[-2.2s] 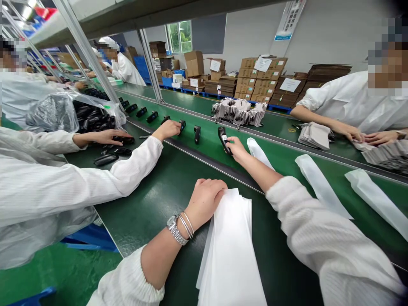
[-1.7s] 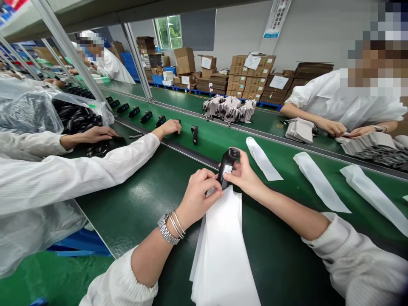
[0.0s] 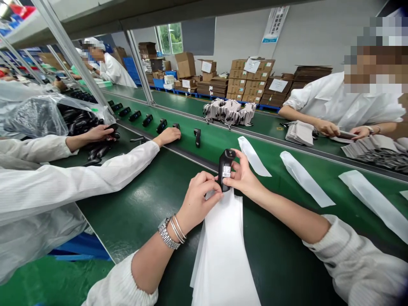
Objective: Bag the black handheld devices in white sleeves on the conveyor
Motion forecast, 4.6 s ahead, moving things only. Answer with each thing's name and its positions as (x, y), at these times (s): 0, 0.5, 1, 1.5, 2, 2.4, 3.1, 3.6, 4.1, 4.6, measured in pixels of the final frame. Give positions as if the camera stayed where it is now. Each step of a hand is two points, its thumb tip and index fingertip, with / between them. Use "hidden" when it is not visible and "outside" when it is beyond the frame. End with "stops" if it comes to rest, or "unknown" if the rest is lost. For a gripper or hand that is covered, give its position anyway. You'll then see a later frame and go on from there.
black handheld device: (197, 137) (197, 137) (211, 141) (222, 160) hidden hidden hidden hidden hidden hidden
black handheld device: (177, 129) (177, 129) (177, 129) (177, 129) (177, 129) (177, 129) (222, 157) hidden hidden hidden
black handheld device: hidden hidden (183, 134) (183, 134) (183, 134) (183, 134) (183, 134) (183, 134) (183, 134) (216, 144)
white sleeve: (226, 236) (234, 184) (362, 198) stops
white sleeve: hidden hidden (223, 239) (225, 239) (221, 230) (231, 149) (344, 192) stops
white sleeve: hidden hidden hidden hidden hidden (224, 241) (223, 237) (226, 231) (228, 150) (258, 162)
left hand: (221, 193)/(220, 195) (213, 185)/(210, 187) (214, 188)/(213, 196) (217, 191)/(214, 192) (208, 179)/(208, 184) (213, 194)/(210, 199) (218, 192)/(214, 193) (210, 180)/(209, 184) (213, 189)/(212, 197) (214, 188)/(214, 192)
right hand: (224, 179)/(230, 151) (231, 154)/(228, 160) (210, 148)/(211, 142) (221, 166)/(229, 140) (214, 184)/(211, 189) (227, 133)/(225, 130) (222, 161)/(230, 138) (214, 188)/(219, 192) (220, 134)/(220, 130) (219, 148)/(219, 140)

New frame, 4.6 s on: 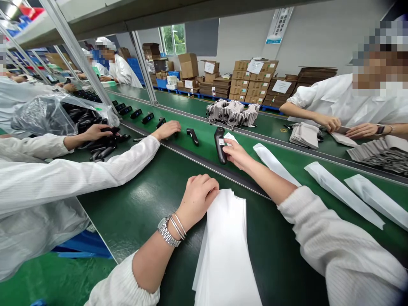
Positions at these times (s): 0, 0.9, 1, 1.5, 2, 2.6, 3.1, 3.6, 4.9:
black handheld device: (193, 136) (193, 136) (193, 136) (212, 141) (229, 174) hidden hidden hidden hidden
black handheld device: hidden (190, 135) (190, 135) (190, 135) (190, 135) (190, 135) (214, 142) (240, 127) hidden
white sleeve: (226, 240) (232, 179) (236, 159) (240, 145) stops
white sleeve: hidden hidden (228, 244) (228, 244) (228, 246) (230, 176) (363, 207) stops
white sleeve: hidden hidden hidden hidden hidden (225, 244) (228, 236) (225, 232) (239, 154)
left hand: (217, 189)/(217, 194) (214, 184)/(211, 186) (217, 191)/(212, 189) (219, 189)/(218, 196) (223, 194)/(220, 196) (214, 186)/(213, 186) (212, 188)/(212, 191) (210, 185)/(214, 187) (216, 201)/(211, 203)
right hand: (222, 149)/(223, 141) (230, 153)/(237, 159) (236, 135)/(240, 141) (217, 149)/(215, 141) (231, 175)/(241, 145) (230, 145)/(234, 152) (213, 146)/(216, 140) (240, 137)/(246, 124) (231, 134)/(232, 132)

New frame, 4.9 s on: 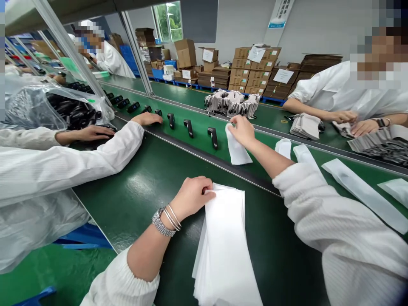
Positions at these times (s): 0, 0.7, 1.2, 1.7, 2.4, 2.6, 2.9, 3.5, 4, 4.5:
black handheld device: (212, 137) (226, 157) hidden hidden hidden hidden hidden hidden hidden hidden
black handheld device: (189, 128) (189, 128) (189, 128) (209, 133) (224, 162) hidden hidden hidden hidden hidden
black handheld device: (171, 120) (171, 120) (171, 120) (171, 120) (171, 120) (171, 120) (171, 120) (211, 134) (224, 158) hidden
white sleeve: (237, 146) (294, 171) stops
white sleeve: (226, 236) (225, 236) (220, 196) (252, 152) stops
white sleeve: hidden hidden hidden (224, 233) (224, 236) (219, 230) (224, 182) (359, 187) stops
white sleeve: hidden hidden hidden hidden hidden hidden hidden (223, 228) (224, 230) (224, 187)
left hand: (214, 194)/(209, 196) (219, 186)/(216, 187) (207, 171)/(206, 175) (214, 183)/(209, 193) (219, 185)/(217, 187) (213, 178)/(213, 181) (208, 174)/(206, 177) (213, 182)/(215, 186) (219, 185)/(216, 187) (208, 173)/(206, 177)
right hand: (230, 126)/(230, 124) (224, 162)/(230, 136) (221, 161)/(226, 167) (215, 136)/(217, 129) (224, 171)/(228, 143) (217, 179)/(210, 178) (223, 148)/(223, 154) (214, 142)/(216, 132) (224, 164)/(231, 138) (221, 154)/(219, 158)

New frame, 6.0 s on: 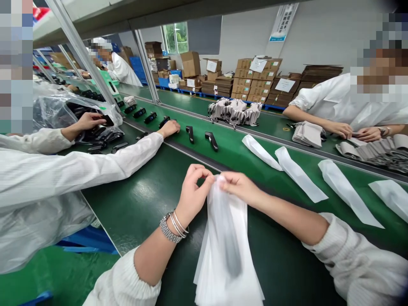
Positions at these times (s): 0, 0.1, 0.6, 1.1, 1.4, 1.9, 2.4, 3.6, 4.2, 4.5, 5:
black handheld device: (211, 140) (211, 140) (218, 141) (228, 162) hidden hidden hidden hidden hidden hidden hidden
black handheld device: (190, 133) (190, 133) (190, 133) (190, 133) (190, 133) (190, 133) (221, 143) hidden hidden hidden hidden
black handheld device: hidden hidden (184, 128) (184, 128) (184, 128) (184, 128) (184, 128) (216, 140) (231, 166) hidden hidden
white sleeve: (224, 228) (233, 189) (390, 196) stops
white sleeve: hidden hidden (224, 230) (227, 232) (212, 223) (239, 150) (366, 190) stops
white sleeve: hidden hidden hidden hidden hidden (228, 239) (227, 232) (255, 154) stops
white sleeve: hidden hidden hidden hidden hidden hidden hidden (227, 237) (228, 238) (230, 231) (240, 150)
left hand: (212, 177)/(211, 181) (213, 180)/(211, 181) (217, 184)/(216, 190) (221, 186)/(219, 187) (212, 177)/(211, 181) (217, 190)/(214, 194) (217, 186)/(215, 189) (220, 190)/(215, 199) (224, 192)/(220, 193) (220, 182)/(218, 184) (215, 187)/(212, 194)
right hand: (219, 182)/(224, 186) (229, 156)/(233, 163) (218, 145)/(220, 138) (227, 170)/(232, 144) (215, 194)/(213, 189) (233, 130)/(234, 131) (221, 147)/(223, 137) (217, 145)/(219, 138) (230, 173)/(236, 145) (221, 188)/(218, 189) (236, 130)/(235, 130)

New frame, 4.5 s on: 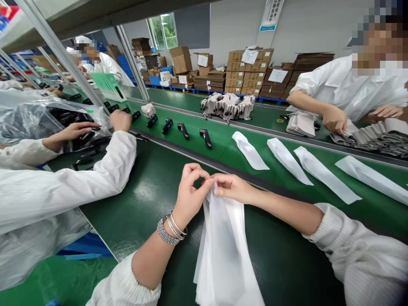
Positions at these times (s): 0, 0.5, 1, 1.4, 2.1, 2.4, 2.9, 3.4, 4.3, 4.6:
black handheld device: (206, 138) (206, 138) (211, 143) (212, 173) hidden (210, 171) hidden hidden hidden hidden
black handheld device: (183, 130) (183, 130) (183, 130) (183, 130) (183, 130) (183, 130) (183, 130) (227, 141) (219, 221) hidden
white sleeve: (222, 231) (231, 146) (264, 155) stops
white sleeve: hidden (224, 237) (224, 235) (225, 236) (222, 235) (221, 234) (245, 167) (280, 159) stops
white sleeve: hidden hidden hidden hidden hidden hidden (225, 236) (222, 233) (220, 231) (232, 190)
left hand: (214, 181)/(211, 183) (210, 186)/(207, 193) (213, 185)/(211, 188) (216, 187)/(215, 189) (217, 187)/(215, 189) (216, 186)/(213, 188) (209, 182)/(204, 184) (212, 185)/(212, 191) (212, 183)/(212, 186) (206, 176)/(203, 182)
right hand: (214, 187)/(212, 188) (229, 126)/(227, 125) (218, 145)/(219, 133) (218, 175)/(215, 154) (242, 142)/(247, 125) (219, 167)/(213, 157) (232, 140)/(230, 148) (229, 147)/(230, 137) (215, 180)/(208, 181) (227, 154)/(224, 166)

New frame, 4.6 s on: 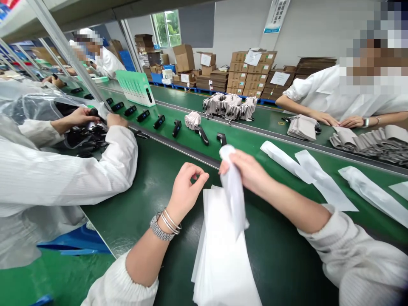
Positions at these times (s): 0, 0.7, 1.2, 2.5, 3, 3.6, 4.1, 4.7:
black handheld device: (222, 139) (229, 146) (221, 231) hidden hidden hidden hidden hidden
black handheld device: (202, 134) (202, 134) (202, 134) (221, 166) hidden hidden hidden hidden
black handheld device: (177, 128) (177, 128) (177, 128) (177, 128) (177, 128) (216, 138) (222, 164) hidden
white sleeve: (233, 190) (270, 153) stops
white sleeve: hidden (225, 235) (219, 231) (296, 170) stops
white sleeve: hidden hidden hidden (223, 234) (252, 174) (287, 167) stops
white sleeve: hidden hidden hidden hidden (222, 235) (222, 235) (223, 232) (239, 159)
left hand: (207, 176)/(204, 181) (215, 188)/(213, 191) (211, 180)/(210, 184) (218, 187)/(217, 188) (213, 190)/(207, 189) (209, 187)/(213, 189) (218, 189)/(216, 191) (211, 186)/(207, 186)
right hand: (229, 154)/(225, 166) (226, 152)/(232, 134) (213, 189)/(208, 189) (221, 172)/(222, 152) (235, 147)/(236, 155) (218, 144)/(221, 135) (222, 166)/(227, 145) (230, 132)/(233, 138)

